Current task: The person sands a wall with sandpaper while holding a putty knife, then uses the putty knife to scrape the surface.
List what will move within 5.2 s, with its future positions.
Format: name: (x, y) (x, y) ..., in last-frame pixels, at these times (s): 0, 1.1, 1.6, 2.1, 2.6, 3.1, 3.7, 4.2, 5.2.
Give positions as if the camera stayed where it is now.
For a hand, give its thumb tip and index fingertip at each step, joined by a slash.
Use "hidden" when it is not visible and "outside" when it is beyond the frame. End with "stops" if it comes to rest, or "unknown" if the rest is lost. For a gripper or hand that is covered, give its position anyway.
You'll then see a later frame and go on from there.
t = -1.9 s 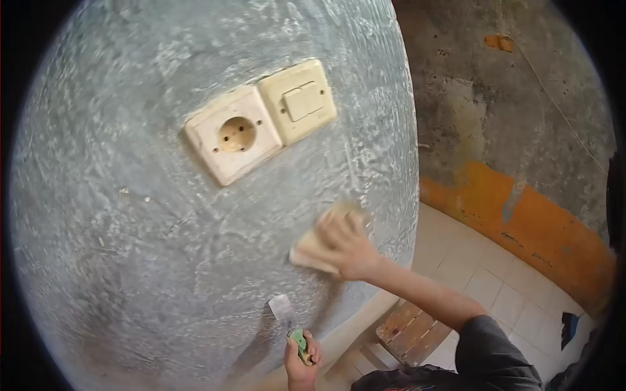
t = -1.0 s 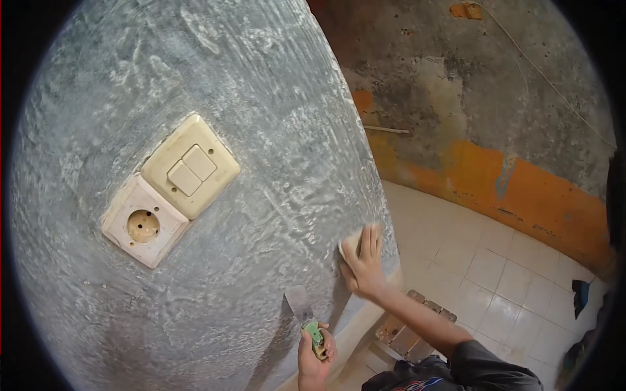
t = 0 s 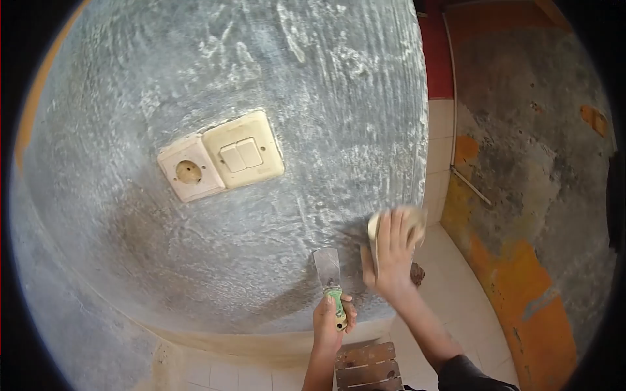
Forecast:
folded beige sandpaper: (395, 233) (326, 242) (288, 219) (217, 229) (232, 223) (264, 212) (217, 243) (149, 221) (137, 262)
green-handled putty knife: (332, 287) (277, 298) (226, 297) (209, 299) (206, 302) (204, 299) (189, 299) (156, 297) (138, 295)
left hand: (326, 296)/(347, 298) (272, 307)/(294, 307) (217, 302)/(238, 308) (202, 305)/(221, 312) (199, 310)/(218, 314) (198, 306)/(216, 311) (184, 306)/(200, 308) (151, 302)/(164, 304) (138, 308)/(143, 302)
right hand: (365, 249)/(386, 215) (321, 267)/(305, 235) (270, 231)/(272, 197) (212, 242)/(202, 213) (230, 239)/(215, 213) (246, 225)/(247, 195) (218, 263)/(201, 236) (156, 234)/(138, 208) (146, 273)/(127, 262)

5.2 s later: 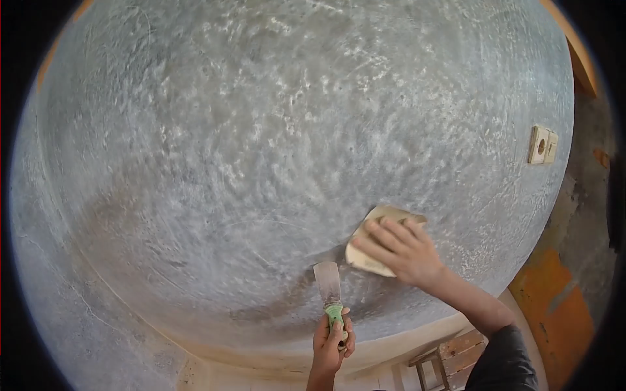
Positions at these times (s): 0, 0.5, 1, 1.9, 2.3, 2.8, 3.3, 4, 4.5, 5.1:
folded beige sandpaper: (383, 239) (419, 232) (391, 235) (344, 285) (346, 286) (333, 264) (273, 213) (151, 211) (156, 222) (152, 250)
green-handled putty knife: (332, 302) (340, 319) (313, 313) (270, 315) (274, 315) (245, 315) (197, 308) (148, 298) (148, 298) (145, 293)
left hand: (338, 324)/(344, 311) (346, 336)/(352, 329) (315, 333)/(325, 325) (267, 332)/(277, 327) (273, 333)/(283, 327) (244, 331)/(258, 321) (191, 322)/(208, 318) (141, 307)/(156, 309) (143, 307)/(158, 308) (139, 301)/(153, 303)
right hand: (388, 256)/(360, 240) (401, 257)/(402, 225) (362, 259)/(373, 227) (319, 291)/(339, 268) (326, 296)/(340, 271) (309, 277)/(321, 249) (252, 234)/(249, 200) (156, 230)/(144, 206) (159, 236)/(147, 211) (154, 259)/(144, 237)

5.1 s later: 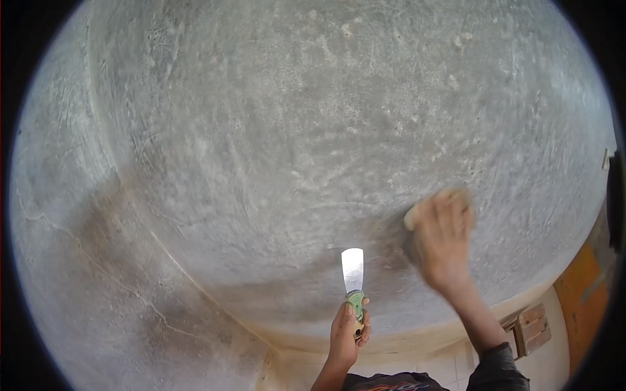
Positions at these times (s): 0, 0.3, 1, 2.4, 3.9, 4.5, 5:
folded beige sandpaper: (438, 217) (346, 262) (243, 196) (179, 189) (323, 279) (371, 289) (418, 286)
green-handled putty knife: (354, 290) (288, 284) (217, 280) (177, 268) (243, 296) (310, 301) (357, 305)
left hand: (348, 306)/(366, 301) (280, 299)/(300, 297) (207, 291)/(227, 290) (170, 277)/(188, 279) (236, 301)/(243, 310) (300, 304)/(308, 317) (344, 307)/(359, 313)
right hand: (422, 232)/(422, 199) (343, 263)/(354, 232) (248, 214)/(227, 183) (180, 214)/(163, 188) (299, 274)/(324, 263) (342, 289)/(367, 275) (393, 287)/(420, 272)

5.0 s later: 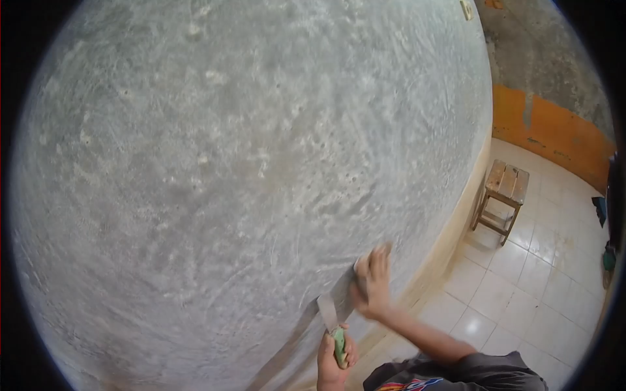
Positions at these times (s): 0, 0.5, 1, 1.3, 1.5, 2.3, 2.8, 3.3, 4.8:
folded beige sandpaper: (372, 267) (382, 258) (400, 226) (419, 203) (428, 183) (436, 196) (443, 172) (459, 104) (480, 90)
green-handled putty knife: (335, 328) (336, 325) (360, 300) (390, 266) (407, 246) (414, 241) (428, 216) (459, 169) (479, 118)
left hand: (325, 340)/(343, 332) (325, 331)/(347, 323) (355, 308)/(370, 306) (388, 271)/(400, 270) (407, 251)/(416, 251) (418, 239)/(421, 239) (431, 216)/(437, 221) (463, 169)/(466, 174) (481, 118)/(487, 126)
right hand: (351, 285)/(361, 256) (364, 271)/(379, 245) (381, 242)/(391, 213) (401, 222)/(408, 192) (412, 201)/(418, 172) (425, 209)/(430, 181) (436, 185)/(435, 161) (455, 121)/(448, 102) (473, 97)/(476, 82)

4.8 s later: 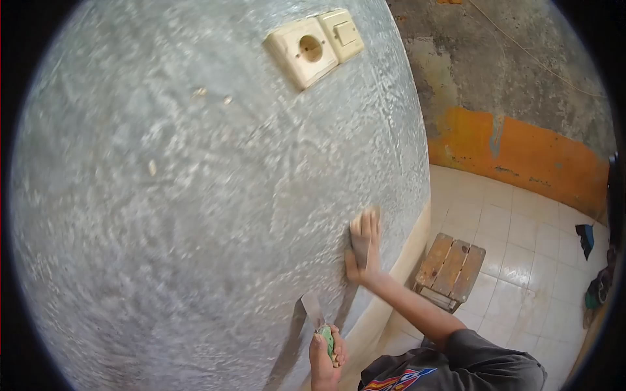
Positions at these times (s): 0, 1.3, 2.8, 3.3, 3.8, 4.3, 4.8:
folded beige sandpaper: (363, 235) (416, 168) (415, 130) (416, 106) (393, 101) (395, 47) (367, 141)
green-handled putty knife: (321, 326) (379, 241) (413, 169) (415, 170) (402, 168) (385, 201) (350, 252)
left hand: (315, 336)/(338, 332) (372, 240)/(390, 248) (417, 174)/(425, 172) (419, 176)/(426, 171) (407, 173)/(411, 169) (392, 206)/(396, 200) (350, 261)/(363, 251)
right hand: (343, 251)/(353, 221) (404, 177)/(411, 162) (409, 147)/(401, 126) (410, 120)/(403, 96) (398, 115)/(383, 95) (385, 66)/(381, 38) (363, 166)/(348, 146)

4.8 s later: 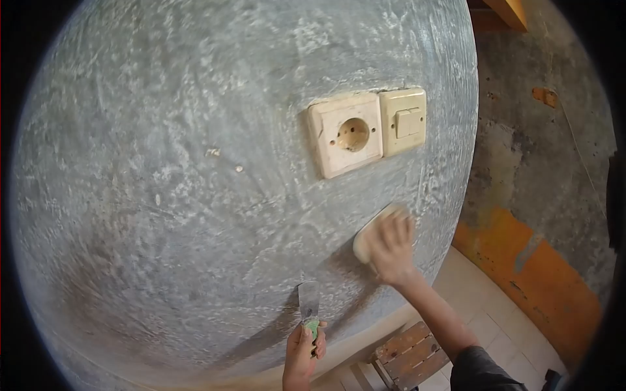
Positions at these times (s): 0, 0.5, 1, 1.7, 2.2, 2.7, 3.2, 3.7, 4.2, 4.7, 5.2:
folded beige sandpaper: (382, 233) (371, 220) (405, 260) (435, 248) (420, 272) (431, 226) (421, 218) (396, 243) (322, 275) (261, 323) (253, 334)
green-handled putty knife: (310, 319) (295, 329) (311, 331) (350, 316) (350, 319) (344, 320) (334, 322) (305, 331) (241, 350) (213, 366) (215, 371)
left hand: (304, 326)/(322, 322) (288, 339)/(307, 336) (305, 342)/(322, 339) (347, 325)/(359, 326) (345, 327)/(358, 327) (339, 328)/(352, 327) (330, 333)/(346, 328) (304, 342)/(318, 338) (236, 360)/(257, 360) (207, 376)/(224, 373) (213, 380)/(227, 384)
right hand: (366, 252)/(361, 230) (349, 248)/(358, 215) (382, 263)/(409, 243) (416, 252)/(438, 234) (406, 272)/(424, 263) (404, 236)/(433, 211) (394, 235)/(418, 201) (366, 257)/(393, 224) (292, 285)/(312, 255) (243, 328)/(248, 310) (236, 341)/(242, 324)

